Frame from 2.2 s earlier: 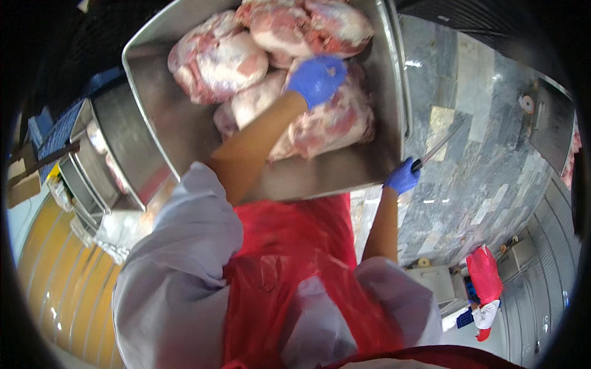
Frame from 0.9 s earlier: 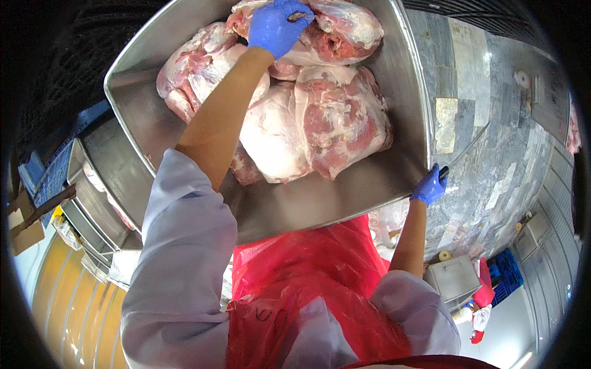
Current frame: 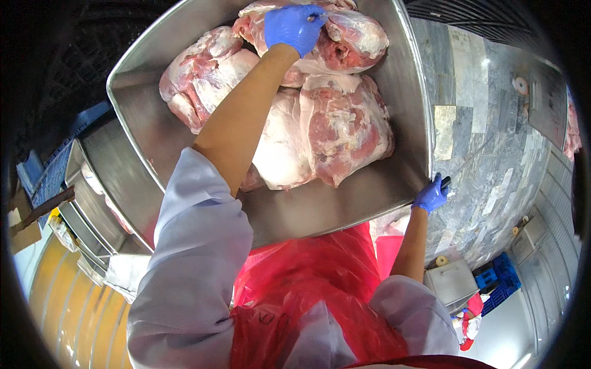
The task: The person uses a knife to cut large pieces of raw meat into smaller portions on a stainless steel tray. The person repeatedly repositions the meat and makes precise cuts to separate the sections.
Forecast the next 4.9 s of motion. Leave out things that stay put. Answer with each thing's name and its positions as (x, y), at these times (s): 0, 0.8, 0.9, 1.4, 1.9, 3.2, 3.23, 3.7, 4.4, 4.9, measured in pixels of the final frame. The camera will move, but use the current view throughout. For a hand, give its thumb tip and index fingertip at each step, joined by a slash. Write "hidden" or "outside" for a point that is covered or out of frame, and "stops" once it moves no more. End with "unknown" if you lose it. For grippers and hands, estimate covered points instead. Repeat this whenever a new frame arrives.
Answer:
black-handled butcher knife: (461, 167) (337, 109) (304, 95) (215, 44) (240, 11) (253, 49) (251, 49) (294, 44) (280, 72) (302, 69)
large oblong raw pork cut with a deep seam: (316, 37) (305, 36) (305, 36) (301, 29) (300, 38) (317, 36) (317, 36) (309, 32) stops
left hand: (321, 22)/(316, 18) (309, 137)/(308, 119) (281, 153)/(277, 129) (168, 91)/(166, 58) (193, 34)/(205, 5) (223, 73)/(215, 56) (223, 74)/(214, 57) (277, 80)/(263, 61) (255, 110)/(249, 94) (296, 117)/(284, 99)
right hand: (441, 173)/(438, 175) (324, 129)/(314, 130) (291, 133)/(279, 133) (332, 29)/(349, 9) (335, 15)/(337, 9) (399, 60)/(406, 59) (400, 60)/(408, 57) (365, 33)/(366, 18) (366, 33)/(359, 20) (366, 25)/(363, 16)

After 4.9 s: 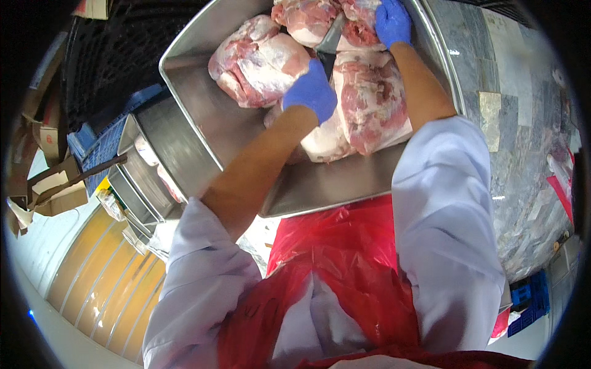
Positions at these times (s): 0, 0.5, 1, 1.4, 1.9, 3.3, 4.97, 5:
black-handled butcher knife: (328, 46) (335, 46) (343, 50) (343, 57) (323, 85) (276, 18) (280, 26) (283, 24)
left hand: (326, 88)/(315, 74) (339, 81)/(326, 69) (351, 91)/(343, 82) (353, 98)/(344, 87) (336, 134)/(328, 129) (258, 36)/(254, 21) (254, 55)/(255, 30) (254, 52)/(257, 27)
right hand: (383, 4)/outside (384, 11)/outside (383, 16)/outside (382, 15)/outside (351, 14)/(351, 2) (389, 25)/(394, 7) (402, 22)/outside (406, 19)/outside

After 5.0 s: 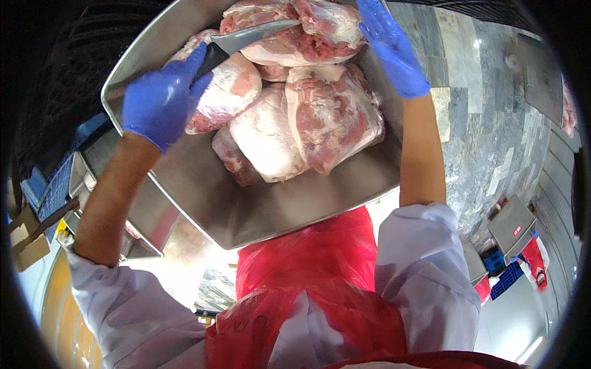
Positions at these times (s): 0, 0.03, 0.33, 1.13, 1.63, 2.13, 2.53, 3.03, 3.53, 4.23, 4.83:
black-handled butcher knife: (235, 42) (239, 40) (252, 31) (253, 59) (261, 62) (259, 64) (278, 73) (283, 66) (288, 57) (290, 57) (261, 84)
large oblong raw pork cut with a deep seam: (295, 31) (295, 31) (295, 31) (290, 28) (300, 32) (285, 22) (292, 30) (295, 29) (295, 28) (295, 27) (283, 33)
left hand: (205, 78)/(207, 47) (206, 75)/(209, 44) (223, 54)/(222, 28) (231, 89)/(224, 72) (244, 97)/(230, 78) (246, 95)/(240, 88) (281, 104)/(264, 101) (284, 94)/(270, 94) (290, 97)/(286, 93) (290, 87)/(280, 77) (273, 131)/(268, 127)
right hand: (369, 34)/(371, 7) (378, 33)/(378, 1) (416, 40)/(413, 6) (355, 29)/(359, 19) (353, 52)/(357, 43) (333, 44)/(332, 39) (349, 60)/(356, 32) (348, 67)/(360, 38) (348, 63)/(361, 32) (349, 62)/(363, 32) (320, 20)/outside

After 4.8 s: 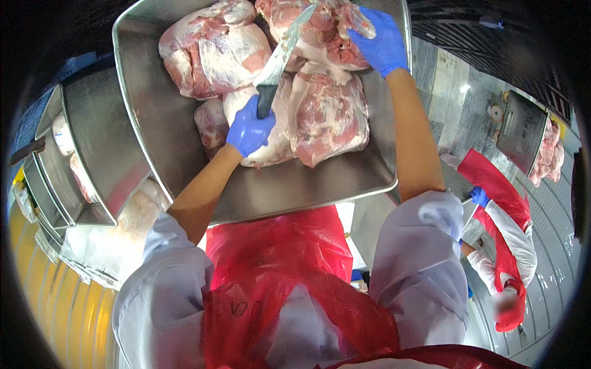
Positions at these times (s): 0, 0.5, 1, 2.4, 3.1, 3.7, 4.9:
black-handled butcher knife: (275, 66) (268, 70) (266, 71) (253, 15) (251, 9) (255, 21) (358, 111)
left hand: (273, 113)/(267, 109) (264, 118)/(259, 112) (254, 112)/(245, 100) (220, 50)/(220, 24) (225, 31)/(219, 16) (211, 48)/(209, 47) (274, 252)/(276, 214)
right hand: (352, 29)/(363, 9) (345, 22)/(346, 20) (366, 13)/(369, 15) (378, 33)/(380, 33) (330, 21)/(334, 8) (346, 12)/(342, 10) (340, 120)/(331, 129)

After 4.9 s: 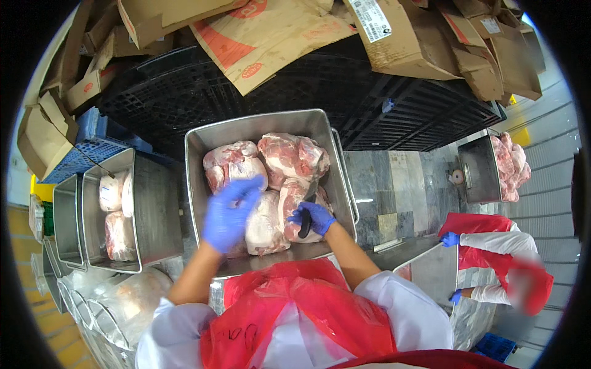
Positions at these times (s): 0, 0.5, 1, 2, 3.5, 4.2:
black-handled butcher knife: (311, 195) (324, 186) (327, 187) (288, 174) (260, 159) hidden
large oblong raw pork cut with a deep seam: (294, 157) (294, 157) (294, 157) (294, 157) (292, 157) (302, 166)
right hand: (302, 202)/(298, 208) (314, 189)/(311, 195) (316, 196)/(314, 203) (269, 190)/(269, 194) (308, 144)/(307, 143) (312, 142)/(311, 141)

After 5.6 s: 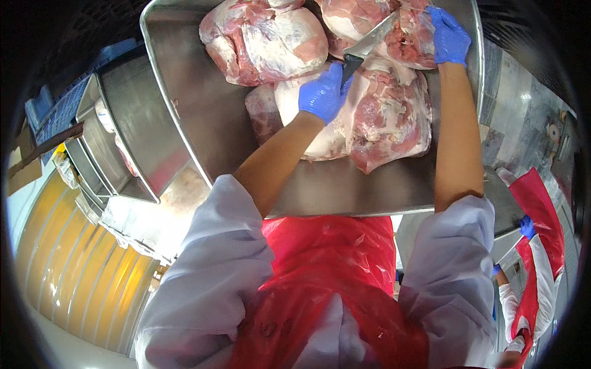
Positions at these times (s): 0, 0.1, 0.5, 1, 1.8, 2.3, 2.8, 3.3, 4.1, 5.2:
black-handled butcher knife: (364, 48) (366, 49) (357, 35) (363, 49) (365, 54) (367, 33) (365, 43) (367, 48) (363, 43) (337, 55)
large oblong raw pork cut with a deep seam: (386, 27) (384, 24) (385, 20) (383, 28) (370, 22) (373, 19) (375, 21) (375, 22) (373, 22) (370, 15)
left hand: (349, 80)/(338, 73) (354, 83)/(342, 78) (352, 67)/(330, 50) (339, 91)/(333, 74) (348, 95)/(340, 81) (348, 70)/(338, 58) (341, 81)/(334, 70) (347, 84)/(338, 76) (343, 82)/(334, 68) (317, 101)/(303, 84)
right hand: (434, 14)/(432, 9) (434, 9)/(434, 3) outside outside outside outside outside (416, 7)/(409, 1) (404, 0)/(407, 1) (489, 18)/outside

